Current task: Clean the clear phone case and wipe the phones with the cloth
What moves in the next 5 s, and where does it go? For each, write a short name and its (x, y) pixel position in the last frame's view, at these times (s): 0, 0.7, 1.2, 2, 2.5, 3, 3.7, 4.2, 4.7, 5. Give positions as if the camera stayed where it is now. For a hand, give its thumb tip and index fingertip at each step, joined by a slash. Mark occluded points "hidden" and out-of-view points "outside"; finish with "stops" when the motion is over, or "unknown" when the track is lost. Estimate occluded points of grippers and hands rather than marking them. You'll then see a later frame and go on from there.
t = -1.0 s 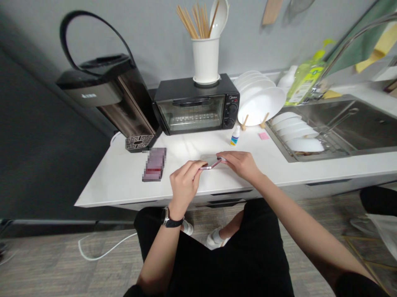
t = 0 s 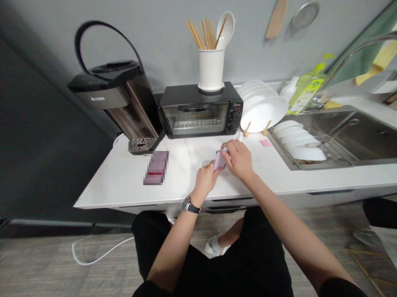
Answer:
lavender smartphone: (220, 160) (218, 164) (219, 160) (222, 162) (223, 164) (224, 164) (229, 160) (228, 163) (226, 167) (223, 166)
white cleaning cloth: (225, 150) (223, 150) (222, 149) (236, 151) (230, 160) (236, 159) (220, 167) (224, 169) (235, 163) (232, 162)
left hand: (220, 170)/(219, 166) (219, 170)/(217, 167) (220, 170)/(218, 166) (220, 169)/(220, 165) (219, 171)/(219, 168) (220, 171)/(221, 167) (213, 176)/(219, 172) (218, 174)/(221, 170) stops
right hand: (222, 155)/(218, 150) (216, 152)/(216, 153) (218, 151)/(220, 148) (234, 150)/(233, 148) (227, 167)/(230, 152) (232, 166)/(234, 151) (217, 184)/(216, 165) (227, 179)/(227, 160) (231, 175)/(233, 156) (226, 176)/(230, 157)

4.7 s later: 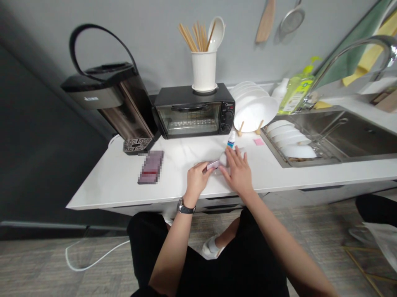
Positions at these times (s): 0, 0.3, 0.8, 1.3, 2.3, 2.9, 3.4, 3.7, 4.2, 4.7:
white cleaning cloth: (225, 159) (222, 158) (219, 158) (211, 164) (202, 166) (205, 166) (209, 163) (207, 165) stops
right hand: (221, 170)/(224, 153) (217, 172)/(221, 154) (213, 171)/(220, 151) (213, 172)/(214, 155) (203, 178)/(204, 160) (207, 178)/(209, 158) (210, 175)/(213, 156) (209, 178)/(213, 157) (208, 177)/(211, 158) (207, 177)/(210, 158)

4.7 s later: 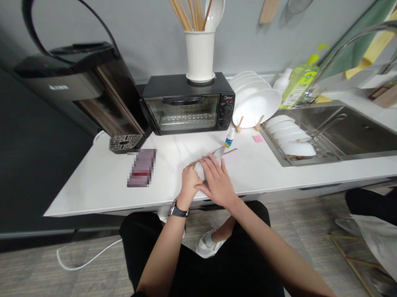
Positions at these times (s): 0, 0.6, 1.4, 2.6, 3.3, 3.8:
lavender smartphone: (218, 159) (219, 163) (207, 157) (210, 159) (209, 158) hidden
white cleaning cloth: (202, 169) (206, 168) (216, 162) (210, 145) (215, 147) (218, 149)
left hand: (206, 172)/(207, 166) (206, 172)/(210, 173) (207, 161)/(203, 148) (211, 168)/(208, 159) (210, 167)/(208, 157) unknown
right hand: (204, 183)/(208, 161) (209, 177)/(209, 161) (218, 164)/(217, 165) (212, 147)/(208, 147) (217, 145)/(215, 152) (223, 150)/(215, 141)

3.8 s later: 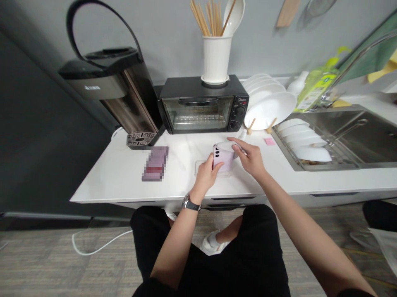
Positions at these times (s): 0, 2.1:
white cleaning cloth: (233, 148) (218, 160)
right hand: (237, 149)/(230, 140) (226, 171)/(221, 152)

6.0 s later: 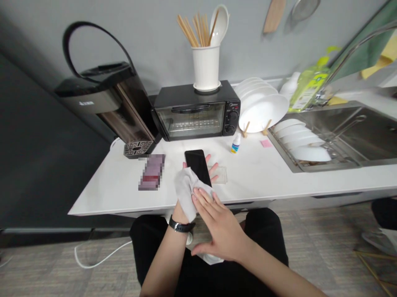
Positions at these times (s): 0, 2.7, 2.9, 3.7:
lavender smartphone: (198, 168) (205, 185) (195, 168) (195, 168)
white cleaning cloth: (190, 191) (206, 165) (197, 182) (196, 182)
left hand: (195, 168)/(208, 160) (199, 172)/(212, 167) (194, 168)/(208, 163) (191, 166)/(204, 160)
right hand: (197, 245)/(199, 192) (201, 211)/(210, 177) (197, 236)/(200, 192) (195, 233)/(196, 194)

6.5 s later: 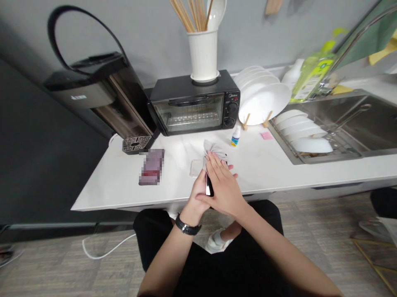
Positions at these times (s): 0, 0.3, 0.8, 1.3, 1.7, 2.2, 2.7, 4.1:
lavender smartphone: (211, 177) (209, 172) (209, 175) (199, 161) (181, 162) (187, 166) (171, 178) (213, 167)
white cleaning cloth: (212, 153) (210, 163) (214, 151) (201, 170) (239, 175) stops
clear phone case: (203, 167) (203, 167) (203, 167) (203, 167) (203, 167) (203, 167) (200, 165) (222, 167)
left hand: (207, 167)/(220, 160) (206, 166)/(220, 160) (201, 165)/(213, 158) (194, 159)/(213, 155) (182, 159)/(188, 150) (188, 165)/(190, 156) (174, 177)/(179, 167) (225, 184)/(221, 165)
right hand: (198, 203)/(206, 166) (200, 207)/(206, 168) (198, 204)/(207, 164) (197, 219)/(197, 178) (253, 173)/(241, 166) (221, 180)/(212, 167) (213, 157)/(207, 151) (217, 148)/(212, 148)

